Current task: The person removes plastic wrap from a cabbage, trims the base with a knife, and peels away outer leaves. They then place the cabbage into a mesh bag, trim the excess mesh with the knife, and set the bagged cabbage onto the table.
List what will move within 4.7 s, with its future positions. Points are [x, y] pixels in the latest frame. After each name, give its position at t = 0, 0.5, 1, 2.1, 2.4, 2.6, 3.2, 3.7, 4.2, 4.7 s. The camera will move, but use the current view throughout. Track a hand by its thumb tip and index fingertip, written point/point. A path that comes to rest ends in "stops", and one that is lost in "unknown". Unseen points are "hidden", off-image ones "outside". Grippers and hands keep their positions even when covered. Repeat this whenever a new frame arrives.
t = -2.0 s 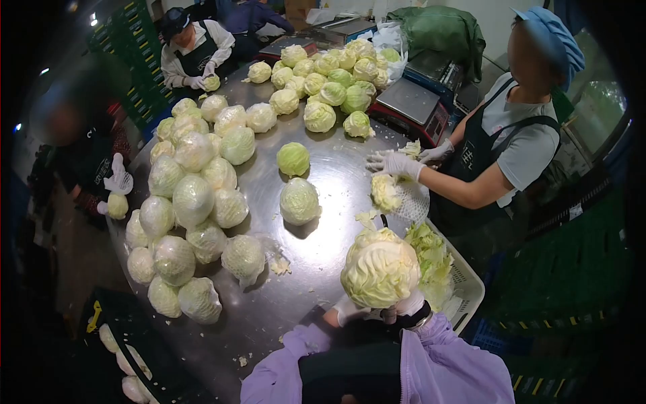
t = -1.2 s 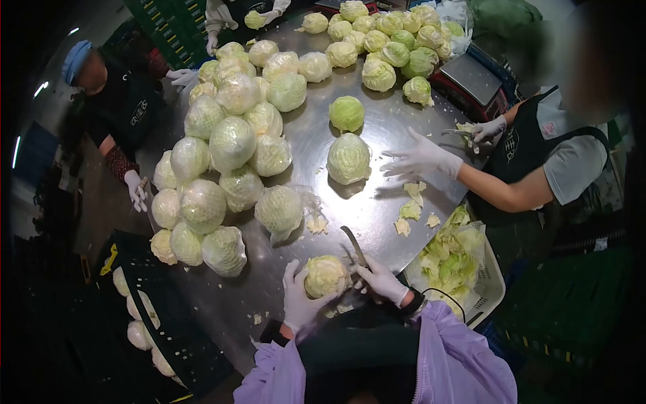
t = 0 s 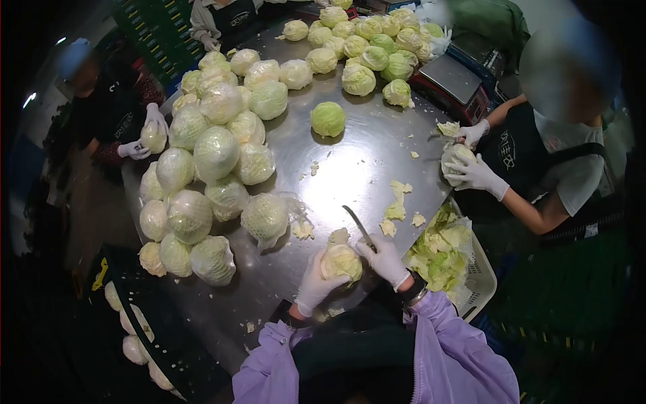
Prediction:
small pale green cabbage: [341, 265] [356, 263] [341, 264] [328, 267] [327, 266] [333, 263] [335, 252] [321, 259] [341, 260] [319, 272]
curved knife with wooden handle: [364, 234] [390, 242] [359, 247] [362, 250] [353, 257] [359, 254] [345, 235] [373, 241] [332, 243] [324, 228]
left hand: [348, 280]/[328, 248] [364, 275]/[347, 243] [342, 272]/[322, 248] [314, 284]/[313, 248] [336, 285]/[306, 251] [341, 275]/[312, 247] [342, 252]/[322, 232] [326, 268]/[302, 246] [353, 272]/[330, 247] [314, 297]/[302, 261]
right hand: [356, 249]/[359, 241] [383, 254]/[382, 254] [356, 261]/[365, 250] [354, 276]/[348, 246] [351, 271]/[345, 263] [362, 265]/[360, 255] [353, 241]/[351, 228] [376, 247]/[376, 239] [343, 255]/[348, 240] [332, 245]/[335, 230]

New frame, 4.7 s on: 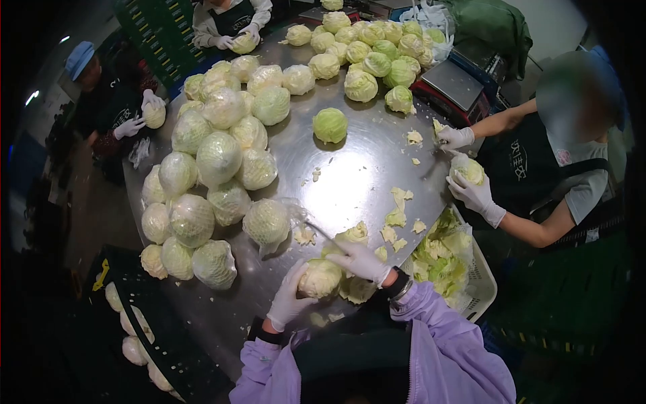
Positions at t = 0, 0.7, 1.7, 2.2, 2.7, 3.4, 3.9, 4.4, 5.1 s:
small pale green cabbage: [320, 278] [308, 266] [333, 250] [316, 274] [334, 269] [325, 284] [300, 287] [306, 277] [302, 281]
curved knife with wooden handle: [325, 234] [375, 244] [338, 248] [367, 243] [332, 263] [347, 242] [354, 233] [344, 251] [411, 239]
left hand: [314, 303]/[303, 267] [288, 271]/[299, 264] [349, 266]/[321, 236] [317, 291]/[298, 250] [349, 284]/[325, 258] [343, 293]/[328, 257] [316, 314]/[291, 276] [323, 290]/[300, 261] [277, 285]/[296, 261]
right hand: [333, 252]/[336, 237] [376, 262]/[377, 245] [348, 255]/[352, 240] [372, 245]/[367, 255] [343, 272]/[348, 251] [346, 259]/[350, 257] [350, 250]/[354, 254] [342, 270]/[350, 243] [405, 251]/[409, 241]

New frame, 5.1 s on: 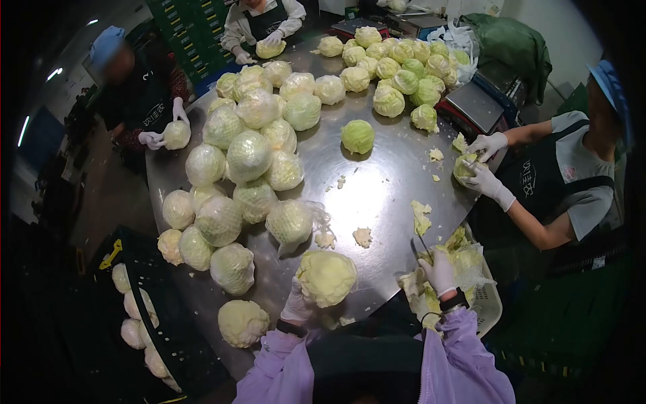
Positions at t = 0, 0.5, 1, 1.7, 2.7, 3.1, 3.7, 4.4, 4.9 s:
small pale green cabbage: [326, 278] [355, 273] [378, 254] [380, 263] [376, 242] [400, 137] stops
large pale yellow cabbage: [243, 323] [243, 323] [243, 323] [243, 323] [243, 323] [243, 323] [267, 315] [334, 285] [345, 269]
curved knife with wooden handle: [426, 250] [384, 268] [399, 259] [403, 263] [392, 269] [392, 225] [373, 281] [369, 258] [360, 263]
left hand: [297, 281]/[317, 261] [356, 289]/[339, 254] [347, 285]/[348, 273] [366, 271]/[364, 254] [339, 273]/[339, 261] [244, 292]/[245, 281] [261, 318]/[251, 304] [345, 311]/[315, 274] [348, 272]/[329, 249]
right hand: [419, 262]/[424, 253] [372, 282]/[367, 260] [395, 258]/[379, 249] [391, 265]/[385, 251] [397, 239]/[379, 239] [389, 216]/[382, 211] [368, 280]/[365, 267] [361, 266]/[358, 255] [368, 279]/[372, 277]

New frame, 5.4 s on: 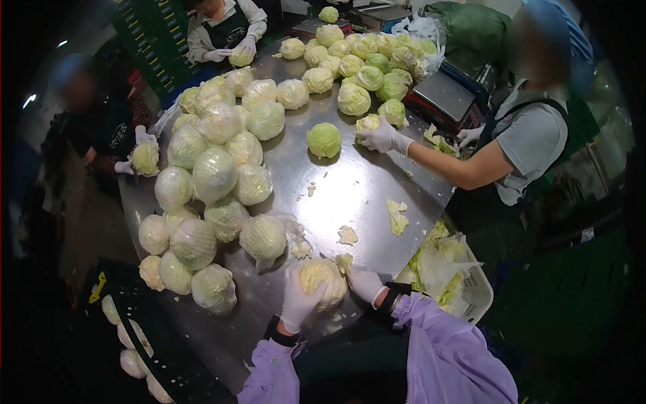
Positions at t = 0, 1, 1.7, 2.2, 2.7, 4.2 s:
large pale yellow cabbage: [321, 284] [303, 297] [303, 300] [299, 305] [284, 307] [321, 292]
curved knife with wooden handle: [338, 267] [308, 278] [309, 259] [313, 278] [334, 252] [327, 281]
left hand: [321, 287]/[301, 265] [297, 291]/[282, 282] [295, 304]/[278, 287] [292, 317]/[274, 293] [265, 321]/[268, 302] [337, 300]/[306, 276]
right hand: [349, 279]/[350, 276] [321, 284]/[317, 270] [317, 268]/[318, 262] [314, 303]/[315, 275] [325, 267]/[331, 247] [338, 290]/[339, 274]

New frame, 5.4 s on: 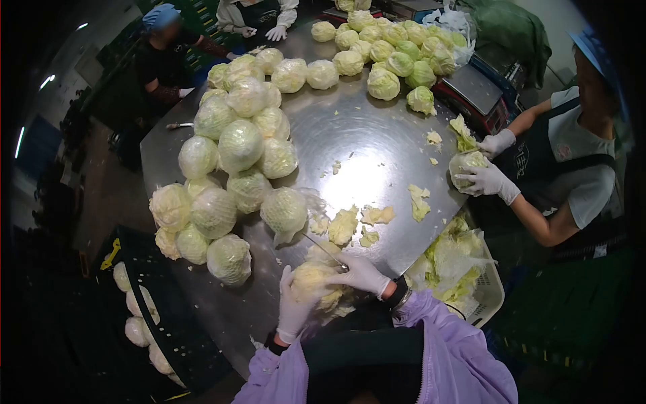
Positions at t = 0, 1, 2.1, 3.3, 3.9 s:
large pale yellow cabbage: [314, 284] [303, 291] [296, 272] [292, 268] [285, 269]
curved knife with wooden handle: [328, 254] [350, 239] [310, 258] [297, 261] [322, 255]
left hand: [320, 298]/[293, 271] [312, 313]/[285, 279] [280, 278]/[283, 265] [295, 275]/[269, 255] [276, 270]/[265, 254]
right hand: [330, 276]/[333, 253] [349, 254]/[355, 256] [311, 288]/[323, 253] [306, 286]/[311, 255] [325, 275]/[320, 249]

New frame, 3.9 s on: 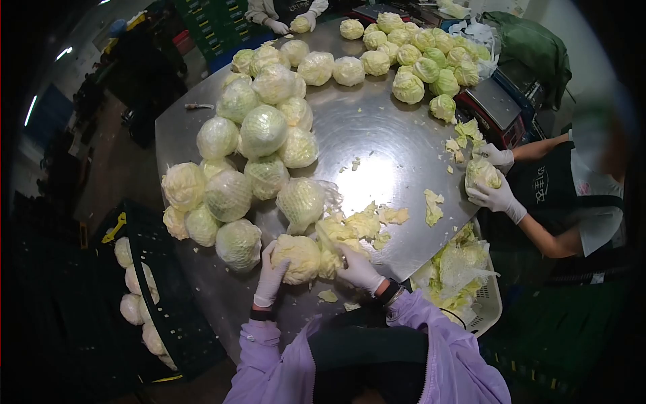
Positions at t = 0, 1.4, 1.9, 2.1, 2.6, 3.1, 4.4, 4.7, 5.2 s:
large pale yellow cabbage: [297, 260] [351, 270] [328, 273] [344, 273] [355, 284] [346, 273] [345, 243] [334, 246] [333, 259]
curved knife with wooden handle: [335, 249] [391, 243] [434, 234] [387, 268] [400, 263] [428, 253] [378, 240] [404, 232] [382, 241]
left hand: [288, 260]/[278, 243] [330, 268]/[347, 255] [310, 255]/[334, 244] [325, 253]/[358, 247] [322, 260]/[358, 261] [318, 250]/[346, 252] [311, 242]/[333, 228] [298, 249]/[326, 233] [310, 275]/[306, 224]
right hand: [336, 269]/[333, 243] [375, 279]/[377, 255] [422, 251]/[429, 238] [393, 274]/[377, 265] [392, 281]/[389, 277] [418, 267]/[421, 258] [372, 265]/[386, 244] [393, 249]/[398, 243] [371, 267]/[375, 262]

